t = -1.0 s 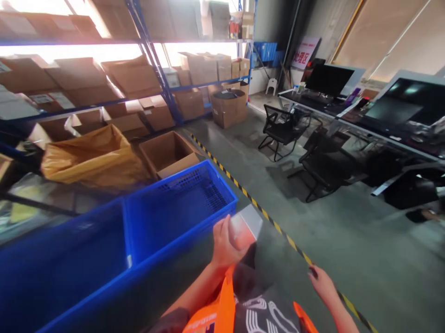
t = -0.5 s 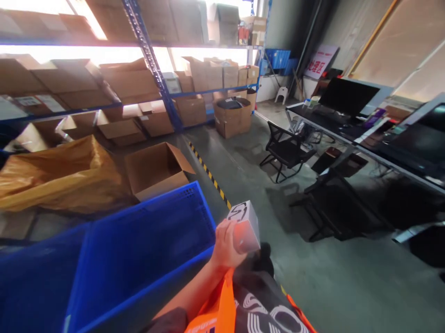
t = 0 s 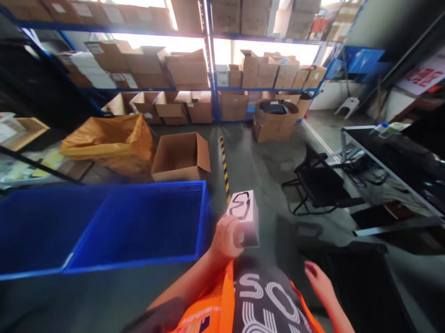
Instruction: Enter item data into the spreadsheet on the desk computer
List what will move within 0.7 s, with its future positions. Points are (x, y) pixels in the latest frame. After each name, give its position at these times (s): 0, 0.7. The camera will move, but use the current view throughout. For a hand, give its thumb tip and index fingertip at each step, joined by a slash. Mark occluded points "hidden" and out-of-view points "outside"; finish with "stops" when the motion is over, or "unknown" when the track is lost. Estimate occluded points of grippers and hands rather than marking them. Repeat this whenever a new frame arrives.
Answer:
white box with glasses picture: (243, 216) (253, 134)
left hand: (241, 236)/(238, 222) (249, 156)/(245, 140)
right hand: (301, 246)/(298, 244) (257, 138)/(256, 136)

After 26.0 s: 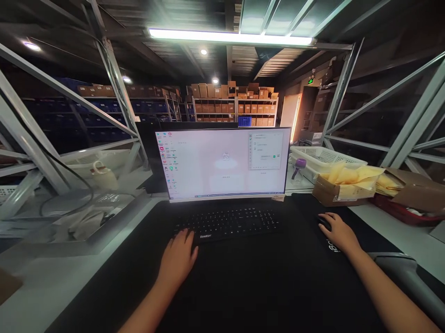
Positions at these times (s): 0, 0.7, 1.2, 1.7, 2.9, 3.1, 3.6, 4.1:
left hand: (193, 245)/(193, 232) (193, 245)/(193, 232) (198, 244)/(190, 230) (181, 244)/(188, 222) (192, 236)/(194, 233) stops
right hand: (321, 223)/(319, 216) (321, 223)/(323, 211) (205, 242)/(204, 224) (210, 235)/(212, 223) (210, 233)/(207, 228) (213, 231)/(214, 223) (231, 217)/(234, 215) (233, 212)/(234, 207)

